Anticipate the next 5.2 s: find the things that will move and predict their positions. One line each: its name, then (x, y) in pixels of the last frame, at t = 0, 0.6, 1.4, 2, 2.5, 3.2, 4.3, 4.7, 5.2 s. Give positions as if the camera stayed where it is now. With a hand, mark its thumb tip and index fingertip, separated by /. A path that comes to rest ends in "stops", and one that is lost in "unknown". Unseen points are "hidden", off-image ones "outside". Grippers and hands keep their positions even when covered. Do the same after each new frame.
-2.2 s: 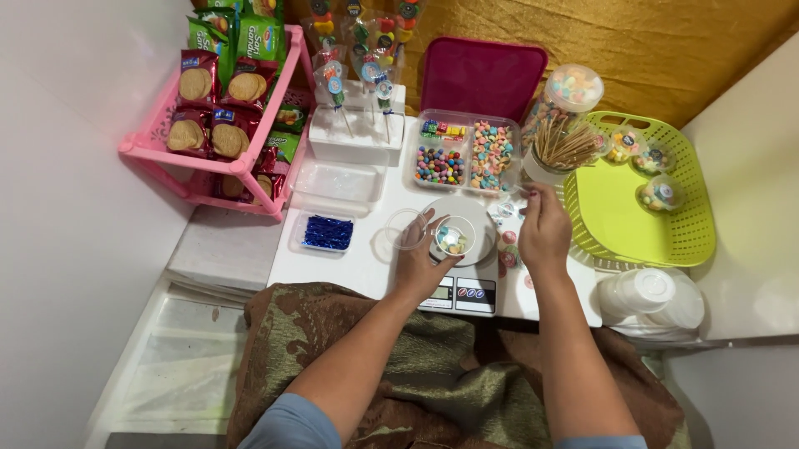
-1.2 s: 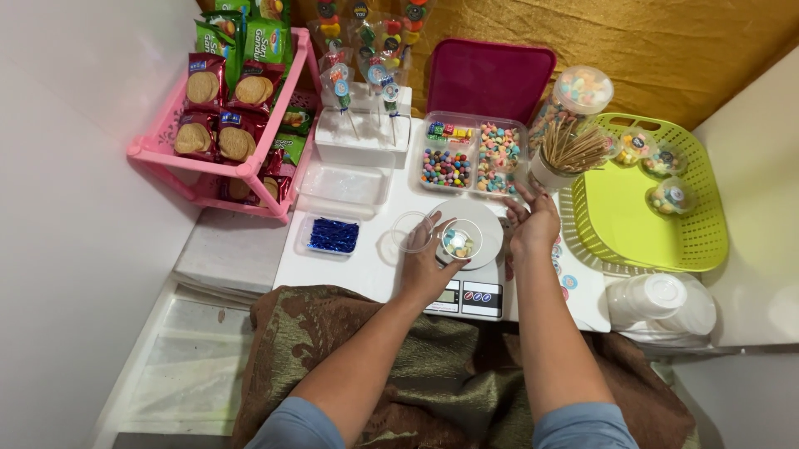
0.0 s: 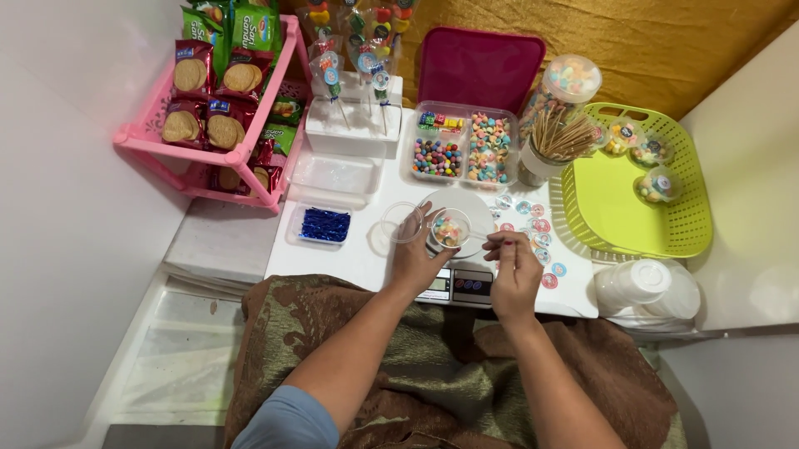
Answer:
clear plastic spoon: (478, 236) (468, 242) (465, 243) (470, 242) (464, 244) (463, 248) (462, 246) (466, 242) (467, 234)
right hand: (510, 238)/(487, 239) (487, 245)/(470, 244) (482, 246)/(465, 246) (484, 245)/(472, 245) (483, 247)/(467, 248) (480, 253)/(466, 255) (480, 251)/(465, 253) (484, 248)/(471, 248) (487, 245)/(472, 244)

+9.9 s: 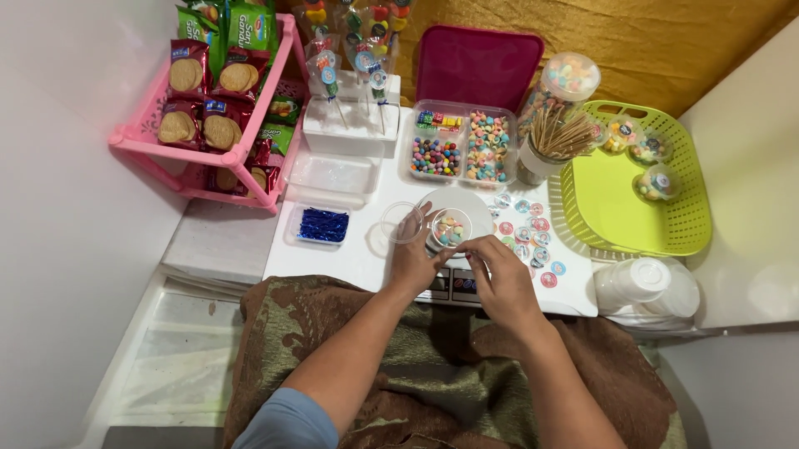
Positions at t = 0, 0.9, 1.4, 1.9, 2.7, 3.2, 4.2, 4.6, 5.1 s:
right hand: (471, 256)/(457, 253) (483, 255)/(472, 256) (477, 255)/(465, 256) (482, 257)/(473, 258) (486, 251)/(474, 251) (479, 259)/(471, 260) (479, 253)/(469, 255) (486, 257)/(473, 258) (483, 251)/(472, 251)

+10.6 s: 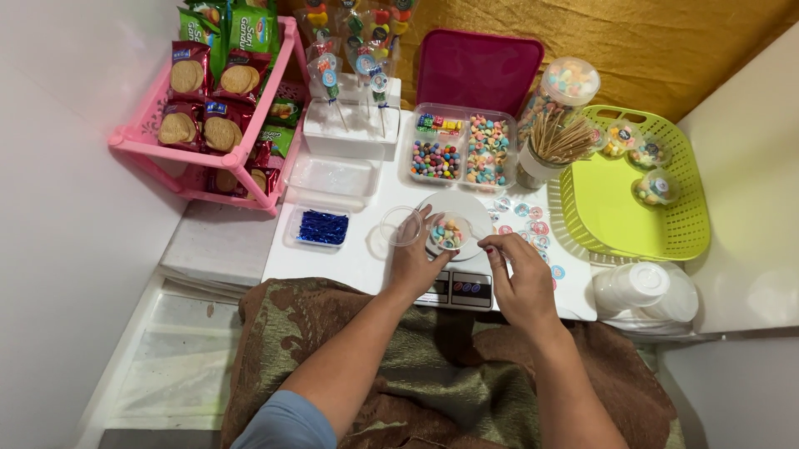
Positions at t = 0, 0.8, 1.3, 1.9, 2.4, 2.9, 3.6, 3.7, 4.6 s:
clear plastic spoon: (472, 238) (466, 243) (492, 191) (500, 169) (501, 171) (506, 189) (499, 235) (487, 240) (479, 240)
right hand: (492, 247)/(478, 246) (484, 248)/(473, 249) (510, 201)/(498, 194) (519, 176)/(508, 173) (518, 172)/(508, 167) (535, 191)/(525, 180) (547, 236)/(527, 232) (534, 240)/(514, 238) (516, 247)/(496, 247)

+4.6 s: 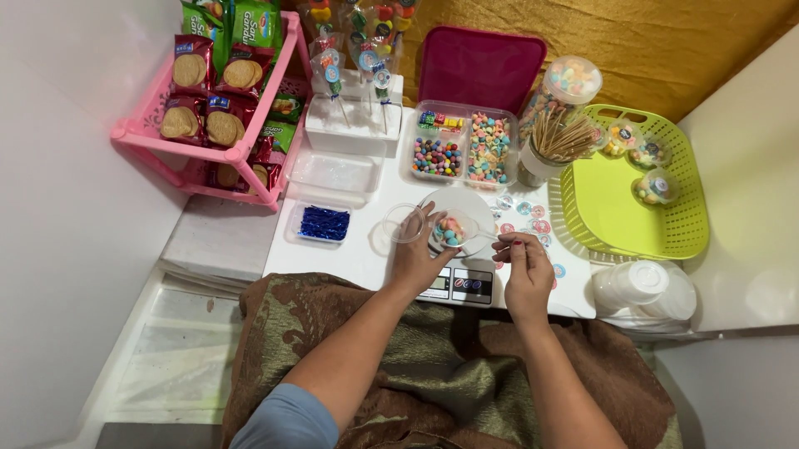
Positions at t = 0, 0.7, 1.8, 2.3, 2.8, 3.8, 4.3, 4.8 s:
clear plastic spoon: (482, 233) (468, 247) (473, 248) (477, 236) (478, 235) (472, 241) (471, 244) (477, 237)
right hand: (520, 240)/(499, 241) (491, 250)/(475, 253) (498, 258)/(482, 263) (499, 249)/(483, 248) (498, 247)/(483, 244) (492, 252)/(477, 250) (492, 255)/(477, 253) (497, 252)/(482, 248)

